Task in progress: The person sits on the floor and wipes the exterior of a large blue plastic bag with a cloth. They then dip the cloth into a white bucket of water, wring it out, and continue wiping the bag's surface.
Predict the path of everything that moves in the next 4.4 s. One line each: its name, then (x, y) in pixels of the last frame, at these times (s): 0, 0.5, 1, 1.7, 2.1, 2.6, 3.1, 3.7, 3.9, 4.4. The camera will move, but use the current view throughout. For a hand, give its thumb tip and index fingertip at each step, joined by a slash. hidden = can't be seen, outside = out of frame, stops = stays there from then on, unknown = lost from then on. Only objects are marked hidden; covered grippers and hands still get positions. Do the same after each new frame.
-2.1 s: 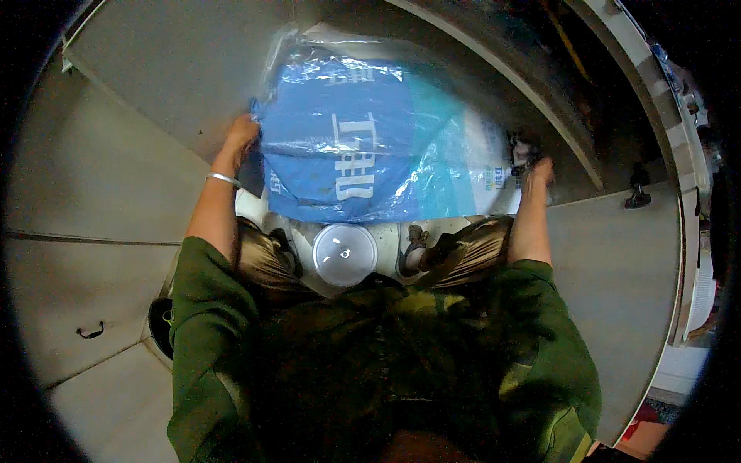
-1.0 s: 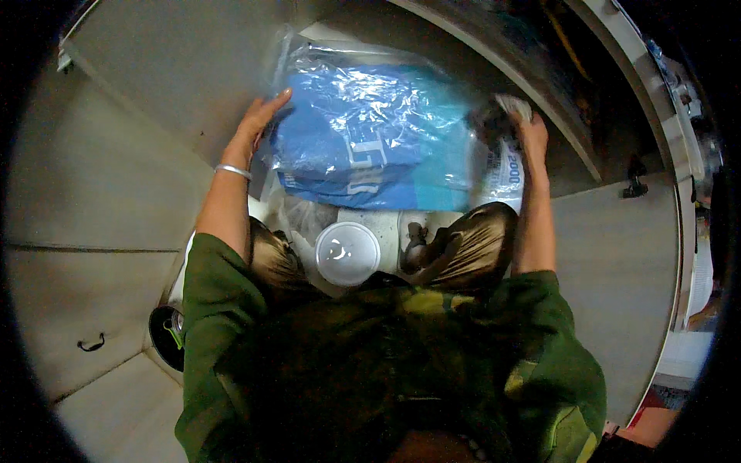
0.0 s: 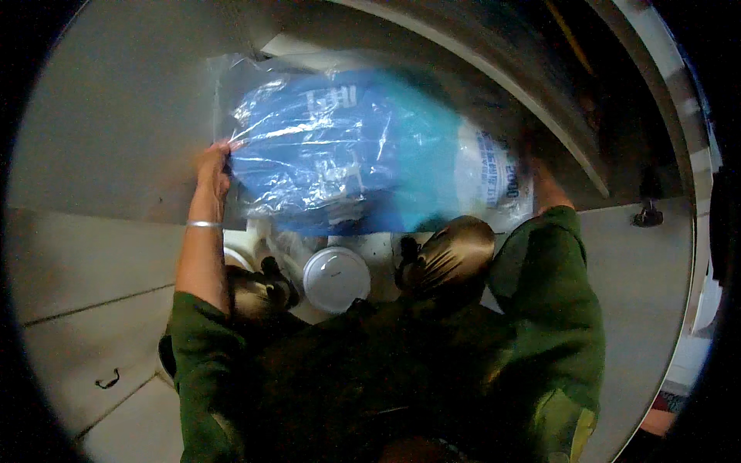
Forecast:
large blue printed plastic bag: (370, 150) (361, 143) (337, 164) (331, 164) (335, 159) (341, 151) (310, 169) (333, 158) (336, 157) (341, 155)
gray patterned cloth: (527, 141) (264, 81) (386, 70) (404, 82) (417, 79) (257, 89) (435, 91) (472, 141) (491, 152) (462, 212)
left hand: (226, 142)/(230, 138) (241, 117)/(246, 120) (235, 118)/(229, 111) (213, 93)/(215, 94) (211, 96)/(212, 92) (215, 84)/(232, 79) (148, 93)/(178, 66) (143, 103)/(169, 79) (139, 104)/(166, 74) (134, 106)/(159, 76)
right hand: (509, 126)/(516, 121) (264, 95)/(281, 77) (398, 80)/(411, 70) (419, 97)/(425, 75) (436, 86)/(446, 74) (244, 86)/(268, 65) (436, 103)/(438, 88) (471, 144)/(490, 123) (490, 152)/(502, 142) (491, 204)/(471, 200)

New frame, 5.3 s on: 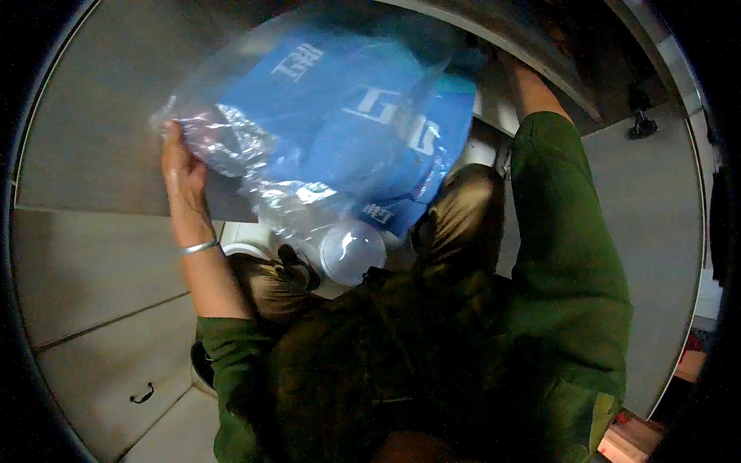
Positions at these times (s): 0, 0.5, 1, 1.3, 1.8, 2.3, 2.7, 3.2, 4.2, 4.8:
large blue printed plastic bag: (342, 116) (359, 101) (379, 95) (372, 110) (361, 102) (359, 102) (363, 99) (355, 111) (361, 118) (363, 121)
gray patterned cloth: (462, 92) (451, 53) (350, 112) (470, 112) (471, 105) (465, 108) (467, 99) (448, 113) (410, 112) (461, 62)
left hand: (173, 117)/(189, 109) (237, 119)/(245, 119) (262, 114)/(280, 108) (252, 120)/(271, 115) (281, 144)/(287, 141) (280, 149)/(289, 146) (320, 157)/(320, 155) (247, 175)/(296, 147) (273, 164)/(279, 168) (264, 141)/(272, 145)
right hand: (524, 34)/(509, 29) (457, 28)/(444, 27) (373, 113)/(392, 94) (486, 98)/(484, 100) (486, 87)/(480, 85) (465, 85)/(464, 86) (476, 79)/(470, 79) (461, 91)/(451, 94) (432, 118)/(422, 101) (506, 62)/(494, 51)

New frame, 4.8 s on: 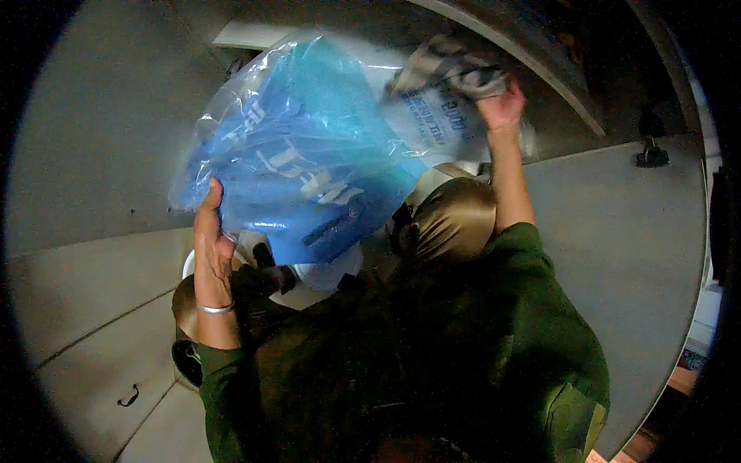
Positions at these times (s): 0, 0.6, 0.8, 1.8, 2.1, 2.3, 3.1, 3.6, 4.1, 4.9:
large blue printed plastic bag: (324, 145) (320, 145) (320, 150) (334, 141) (334, 147) (330, 147) (337, 125) (345, 127) (330, 131) (314, 135)
gray patterned cloth: (448, 69) (475, 66) (465, 46) (473, 98) (474, 103) (465, 91) (432, 85) (547, 99) (504, 84) (470, 80)
left hand: (214, 177)/(228, 175) (202, 179)/(217, 177) (194, 188)/(206, 189) (196, 176)/(213, 172) (200, 173)/(216, 170) (198, 174)/(215, 171) (235, 160)/(240, 161) (199, 161)/(203, 161) (190, 169)/(196, 170) (193, 161)/(201, 159)
right hand: (503, 73)/(490, 58) (450, 76)/(469, 56) (441, 45)/(450, 28) (458, 104)/(488, 85) (469, 100)/(485, 94) (468, 86)/(480, 81) (440, 93)/(452, 71) (525, 78)/(532, 68) (487, 72)/(488, 61) (478, 86)/(479, 69)

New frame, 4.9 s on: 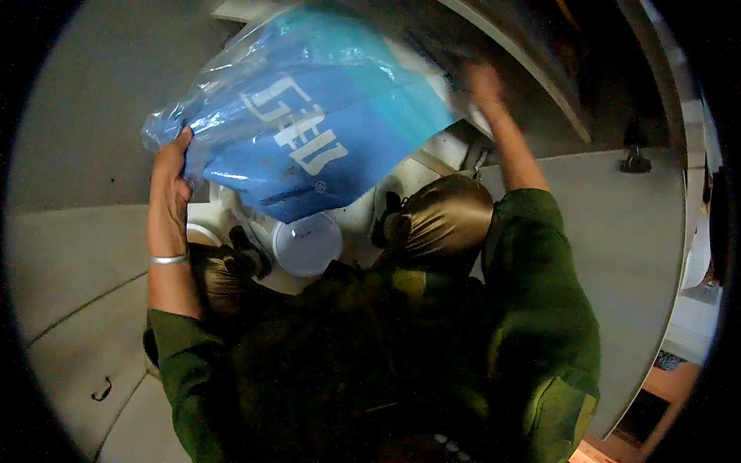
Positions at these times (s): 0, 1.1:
gray patterned cloth: (457, 72) (408, 33)
right hand: (464, 77)/(466, 62) (412, 32)/(415, 17)

